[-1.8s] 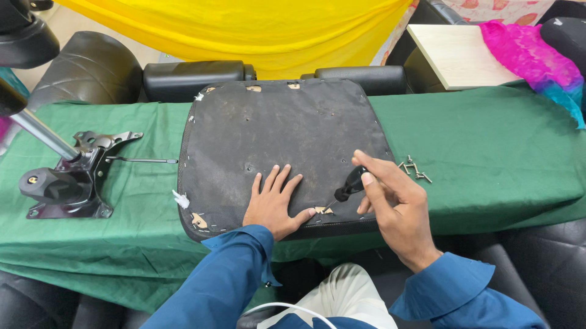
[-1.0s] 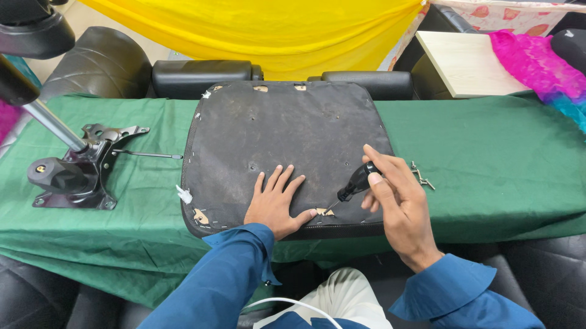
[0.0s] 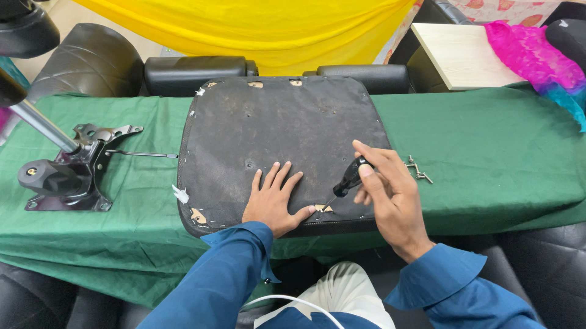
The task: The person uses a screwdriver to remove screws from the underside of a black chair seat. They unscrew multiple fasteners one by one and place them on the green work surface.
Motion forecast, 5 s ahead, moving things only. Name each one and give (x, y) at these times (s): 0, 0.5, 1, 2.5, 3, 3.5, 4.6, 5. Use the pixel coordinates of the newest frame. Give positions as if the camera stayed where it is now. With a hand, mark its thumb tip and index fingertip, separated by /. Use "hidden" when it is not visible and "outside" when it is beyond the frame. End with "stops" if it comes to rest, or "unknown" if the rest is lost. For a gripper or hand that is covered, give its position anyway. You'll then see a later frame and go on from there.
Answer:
right hand: (365, 171)/(356, 145) (351, 171)/(348, 149) (349, 171)/(349, 150) (358, 169)/(355, 137) (355, 170)/(352, 139) (354, 159)/(351, 138) (352, 162)/(351, 144) (358, 166)/(354, 140)

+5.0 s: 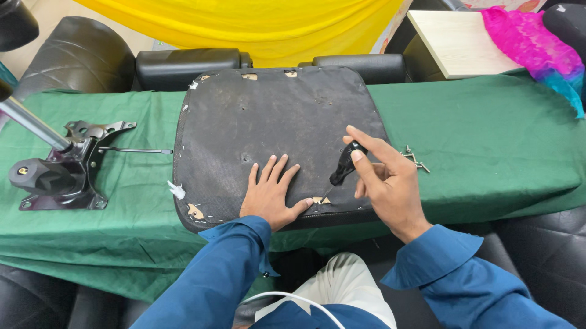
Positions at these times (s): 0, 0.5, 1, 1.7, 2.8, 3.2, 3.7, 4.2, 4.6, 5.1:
black-handled screwdriver: (342, 172) (339, 169) (343, 171) (346, 172) (342, 173) (340, 172) (339, 171) (342, 172) (341, 172) (360, 164)
right hand: (355, 159)/(350, 132) (352, 155)/(343, 130) (360, 160)/(355, 132) (362, 160)/(361, 129) (352, 165)/(352, 131) (353, 159)/(350, 129) (342, 158)/(341, 133) (344, 157)/(344, 134) (350, 159)/(346, 131) (376, 131)/(381, 128)

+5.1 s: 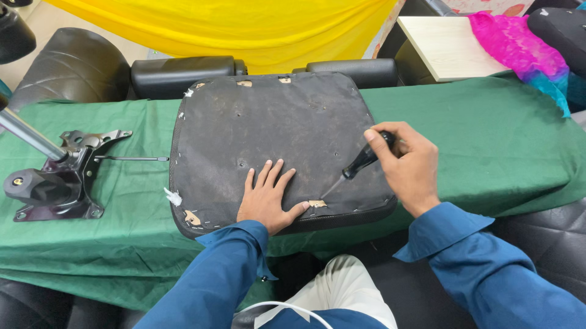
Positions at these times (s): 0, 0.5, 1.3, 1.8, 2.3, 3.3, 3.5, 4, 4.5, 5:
black-handled screwdriver: (355, 167) (346, 136) (342, 142) (342, 142) (342, 142) (342, 142) (342, 142) (342, 142) (335, 136) (325, 126)
small silver screw: hidden hidden hidden (390, 160) (390, 136) (257, 200) (256, 200) (257, 202) (255, 206) (254, 208)
left hand: (307, 205)/(291, 169) (309, 206)/(291, 169) (308, 211)/(294, 174) (309, 212)/(293, 174) (303, 195)/(292, 177) (258, 203)/(255, 201) (258, 205)/(257, 203) (261, 210)/(257, 205) (261, 212)/(256, 209) (263, 215)/(253, 212)
right hand: (370, 134)/(375, 131) (345, 154)/(357, 149) (396, 166)/(388, 158) (394, 160)/(390, 156) (388, 144)/(391, 132) (349, 161)/(355, 142) (350, 164)/(355, 145) (279, 193)/(271, 180) (329, 159)/(326, 142) (328, 124)/(339, 108)

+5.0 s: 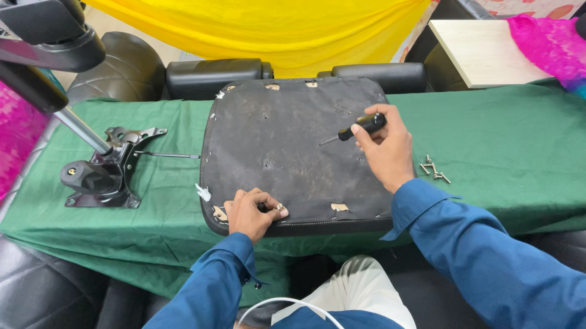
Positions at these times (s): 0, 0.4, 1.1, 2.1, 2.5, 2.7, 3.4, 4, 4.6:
black-handled screwdriver: (353, 131) (302, 157) (284, 178) (282, 178) (283, 175) (286, 175) (276, 175) (276, 178) (280, 181)
right hand: (356, 129)/(368, 114) (303, 144)/(310, 112) (278, 172)/(277, 138) (286, 176)/(280, 145) (287, 176)/(280, 144) (286, 172)/(280, 141) (281, 173)/(270, 143) (279, 172)/(271, 149) (279, 172)/(272, 150)

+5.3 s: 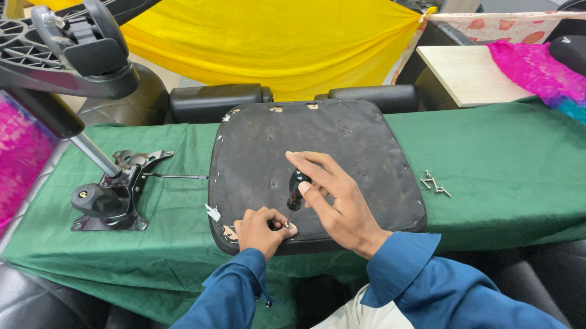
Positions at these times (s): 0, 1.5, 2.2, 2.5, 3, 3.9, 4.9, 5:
left hand: (296, 231)/(287, 228) (296, 230)/(287, 227) (295, 230)/(285, 211) (294, 230)/(281, 203) (294, 229)/(277, 199) stops

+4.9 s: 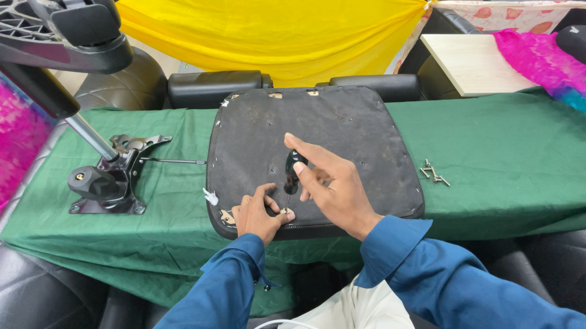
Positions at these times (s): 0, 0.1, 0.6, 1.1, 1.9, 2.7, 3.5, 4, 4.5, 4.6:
right hand: (299, 169)/(288, 138) (294, 172)/(286, 151) (299, 169)/(290, 142) (303, 167)/(288, 140) (286, 173)/(280, 151) (307, 171)/(287, 146) (289, 172)/(282, 150) (293, 170)/(283, 150) (298, 169)/(288, 147) (291, 170)/(285, 148)

